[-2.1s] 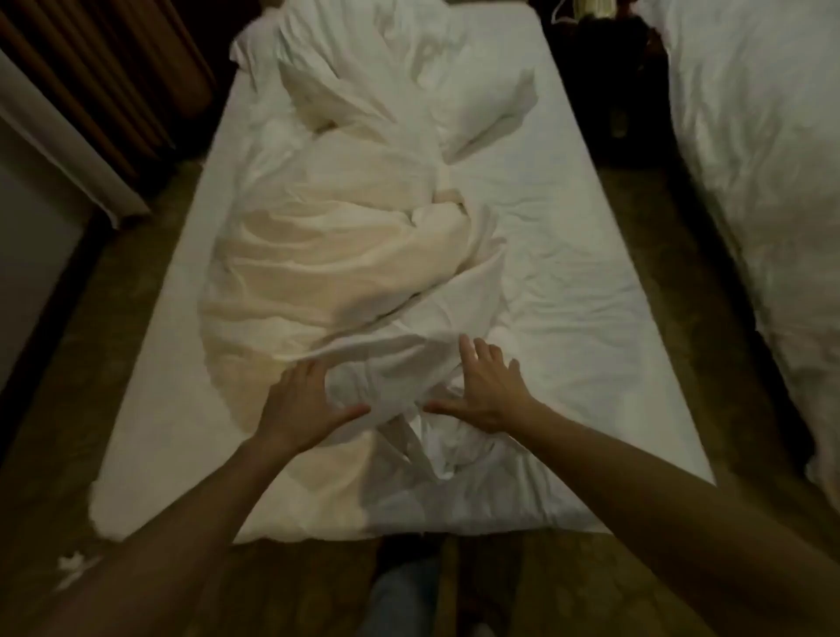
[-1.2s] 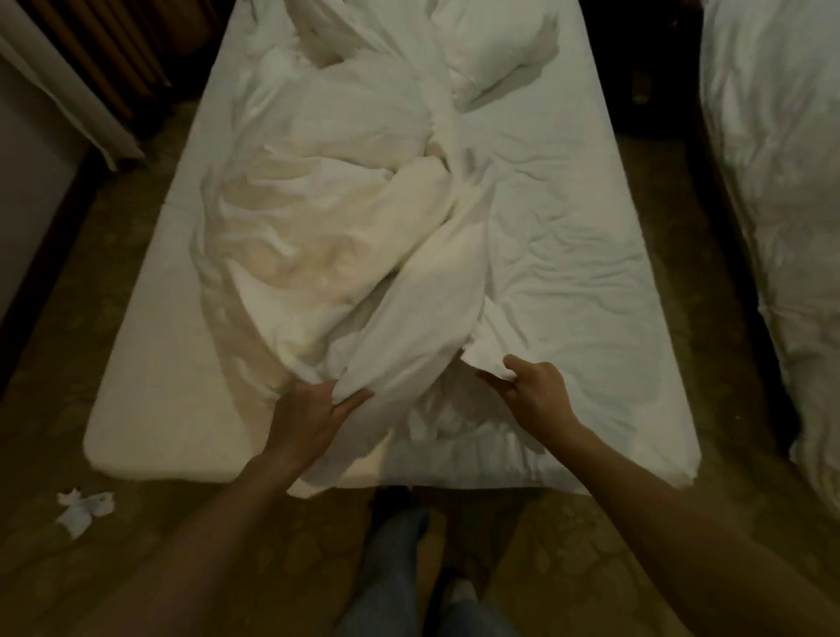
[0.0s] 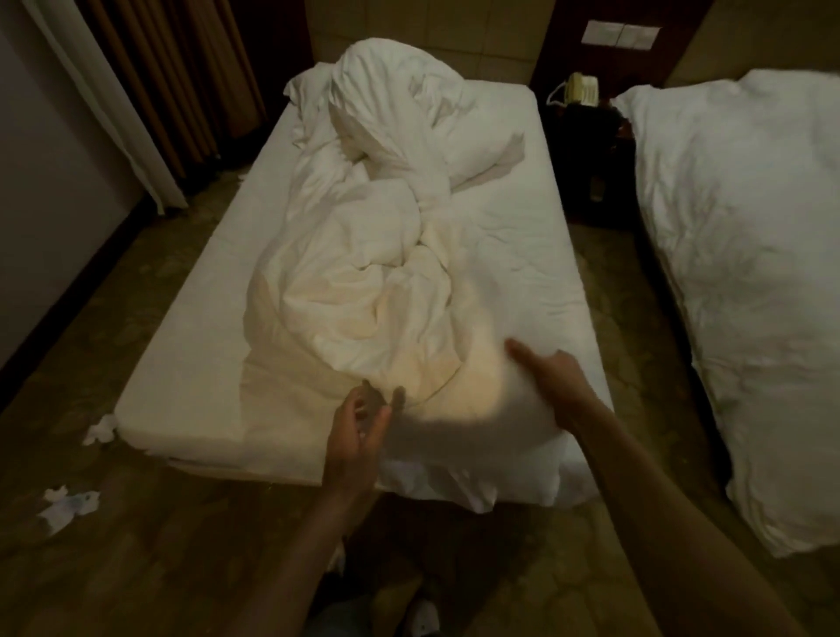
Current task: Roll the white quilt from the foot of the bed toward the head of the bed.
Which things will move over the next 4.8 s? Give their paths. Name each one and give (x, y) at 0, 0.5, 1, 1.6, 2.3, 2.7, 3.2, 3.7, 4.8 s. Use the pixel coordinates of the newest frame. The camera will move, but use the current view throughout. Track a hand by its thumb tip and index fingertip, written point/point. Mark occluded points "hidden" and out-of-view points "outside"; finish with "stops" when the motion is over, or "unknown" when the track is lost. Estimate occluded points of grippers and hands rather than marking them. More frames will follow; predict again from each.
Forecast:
white quilt: (387, 269) (401, 228) (444, 217) (300, 197) (243, 180) (274, 238) (237, 261) (313, 270) (450, 228)
left hand: (402, 396)/(385, 381) (475, 297)/(469, 312) (500, 261)/(481, 294) (245, 217)/(241, 223) (104, 212)/(106, 231) (182, 307)/(179, 297) (214, 317)/(236, 299) (344, 354)/(340, 344) (417, 249)/(393, 249)
right hand: (502, 339)/(522, 348) (481, 303)/(478, 318) (522, 219)/(493, 245) (265, 162)/(265, 213) (128, 197)/(191, 206) (196, 257)/(215, 259) (236, 328)/(290, 327) (392, 371)/(457, 373) (659, 289)/(655, 297)

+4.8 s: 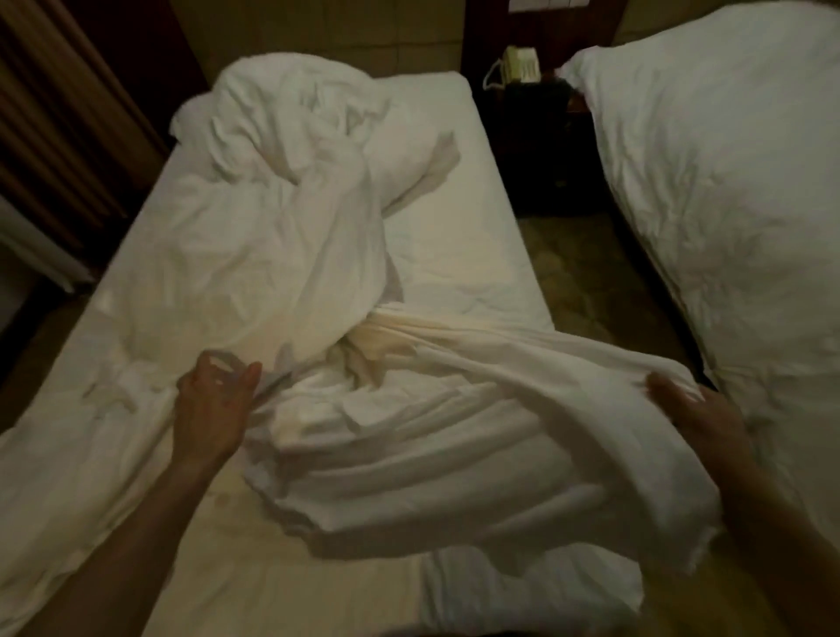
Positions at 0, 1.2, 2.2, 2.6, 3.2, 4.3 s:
white quilt: (315, 315) (342, 339) (317, 236) (367, 253) (429, 269) (424, 287)
left hand: (264, 362)/(239, 360) (386, 367)/(378, 395) (265, 206)/(213, 206) (403, 300)/(355, 281) (546, 317)/(486, 316) (495, 300)/(490, 306)
right hand: (644, 376)/(641, 384) (462, 402)/(502, 368) (487, 295)/(504, 329) (513, 331)/(534, 353) (567, 320)/(542, 340) (471, 272)/(474, 276)

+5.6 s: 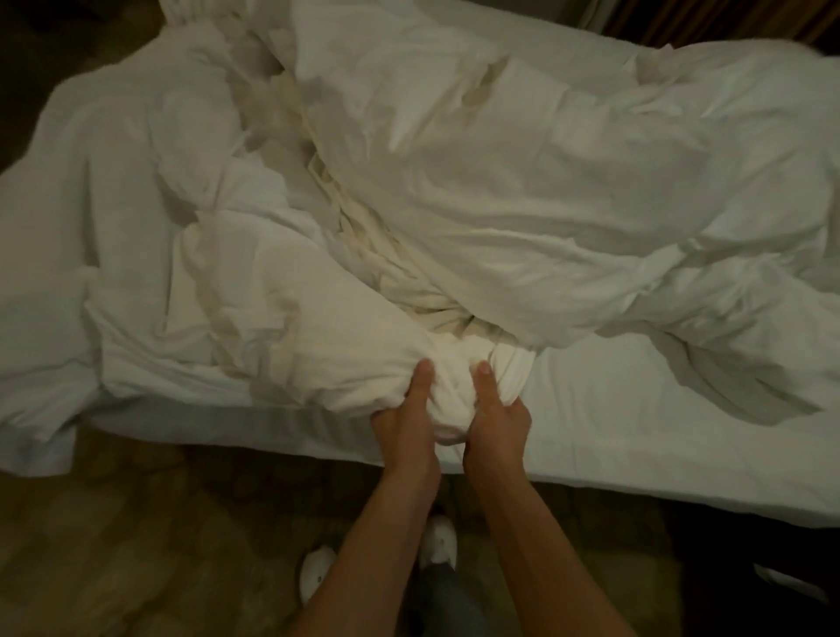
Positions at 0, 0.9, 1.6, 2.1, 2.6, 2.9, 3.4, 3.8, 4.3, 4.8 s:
white quilt: (407, 223) (475, 252) (504, 252) (511, 272) (555, 240) (608, 185) (590, 88) (553, 101) (529, 134) (594, 102)
left hand: (424, 358)/(387, 372) (497, 414)/(448, 413) (475, 421)/(429, 397) (535, 474)/(512, 481) (614, 257)/(534, 282) (637, 186)/(589, 176) (604, 56)/outside (554, 52)/(518, 21) (522, 97)/(499, 84) (589, 78)/(574, 85)
right hand: (474, 359)/(472, 367) (526, 410)/(516, 405) (575, 396)/(587, 384) (582, 410)/(612, 411) (680, 303)/(642, 316) (668, 202)/(669, 216) (612, 66)/(670, 55) (581, 65)/(626, 59) (549, 93)/(578, 99) (648, 125)/(621, 139)

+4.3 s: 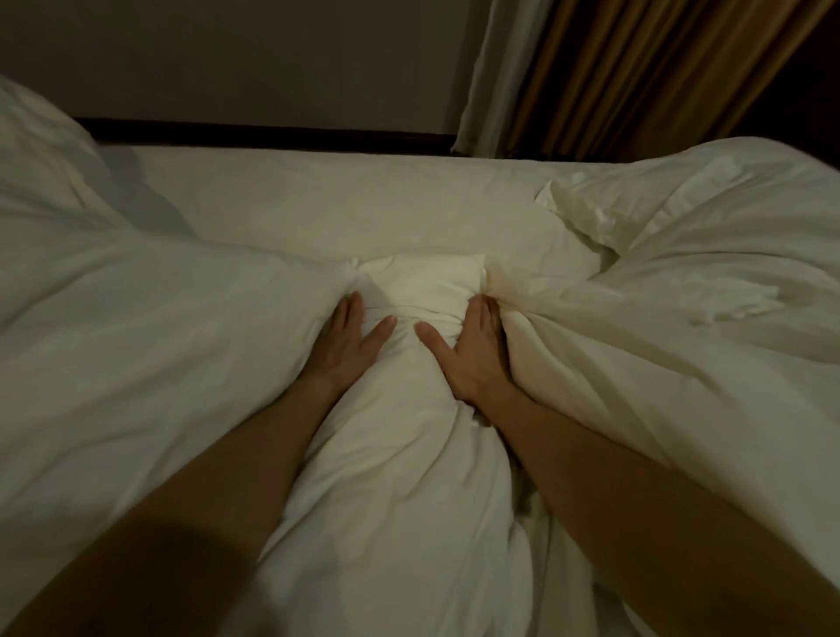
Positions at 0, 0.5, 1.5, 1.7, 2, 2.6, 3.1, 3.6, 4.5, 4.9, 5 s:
white quilt: (407, 381) outside outside outside outside outside outside outside (764, 229) (730, 323) (816, 343)
left hand: (384, 317)/(349, 292) outside/(400, 526) outside unknown
right hand: (422, 320)/(478, 295) outside/(566, 549) outside outside outside outside outside outside outside/(790, 43) outside/(763, 144) outside

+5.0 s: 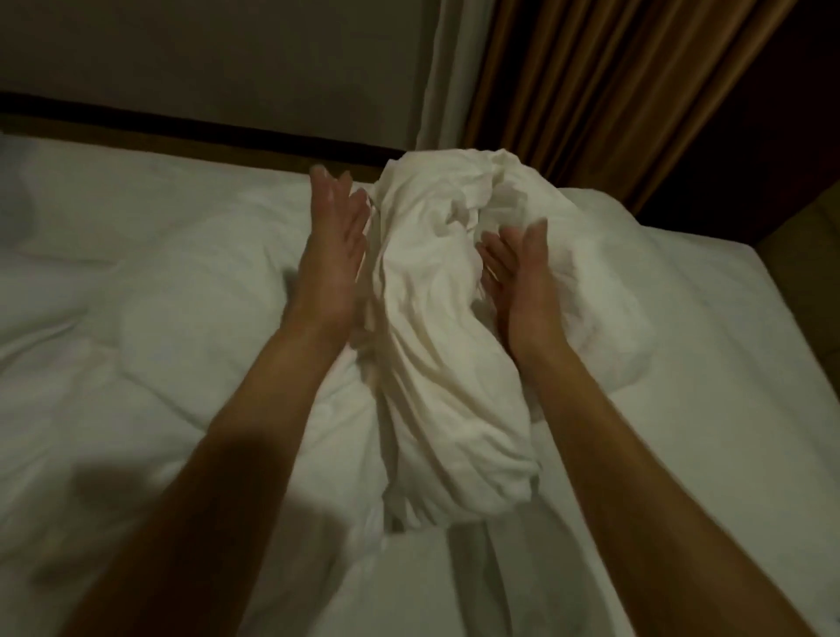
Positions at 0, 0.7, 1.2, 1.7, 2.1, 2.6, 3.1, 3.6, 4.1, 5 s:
white quilt: (315, 387) (315, 387) outside outside outside outside outside outside outside outside
left hand: (315, 183)/(359, 182) outside outside outside outside unknown
right hand: (517, 221)/(478, 230) outside outside outside outside outside unknown

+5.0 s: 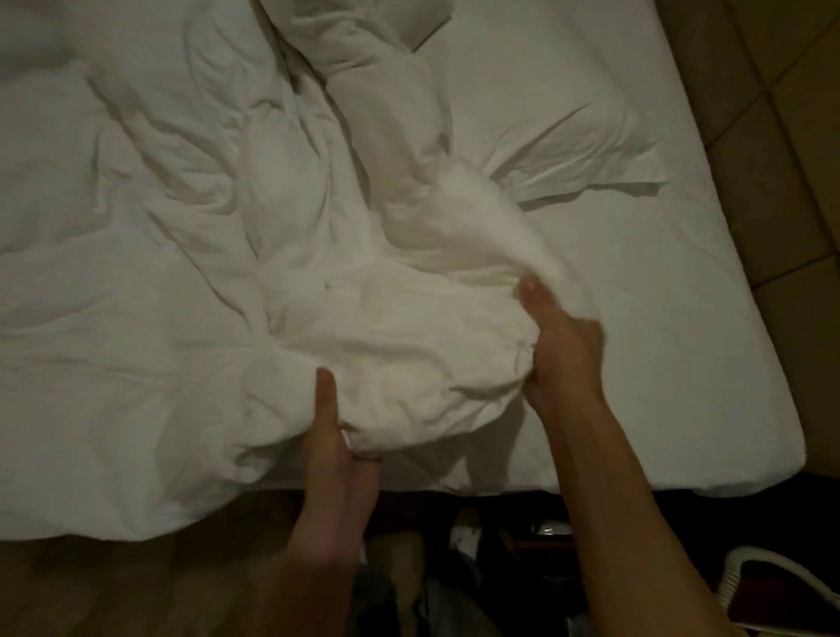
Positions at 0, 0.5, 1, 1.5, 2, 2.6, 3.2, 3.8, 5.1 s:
white quilt: (249, 250) (351, 269) (386, 261) (458, 221) (415, 266) (368, 280) (233, 300) (144, 286) outside
left hand: (331, 362)/(351, 351) (419, 387)/(402, 409) (458, 367)/(453, 386) (552, 327)/(531, 347) (452, 384)/(438, 387) (355, 421)/(354, 420) (202, 430)/(242, 426) (158, 418)/(208, 415) outside
right hand: (513, 279)/(517, 282) (537, 395)/(586, 395) (634, 293)/(581, 308) (763, 351)/(773, 366) (598, 392)/(577, 400) (558, 419)/(552, 432) (386, 434)/(405, 438) (256, 391)/(302, 382) outside/(11, 491)

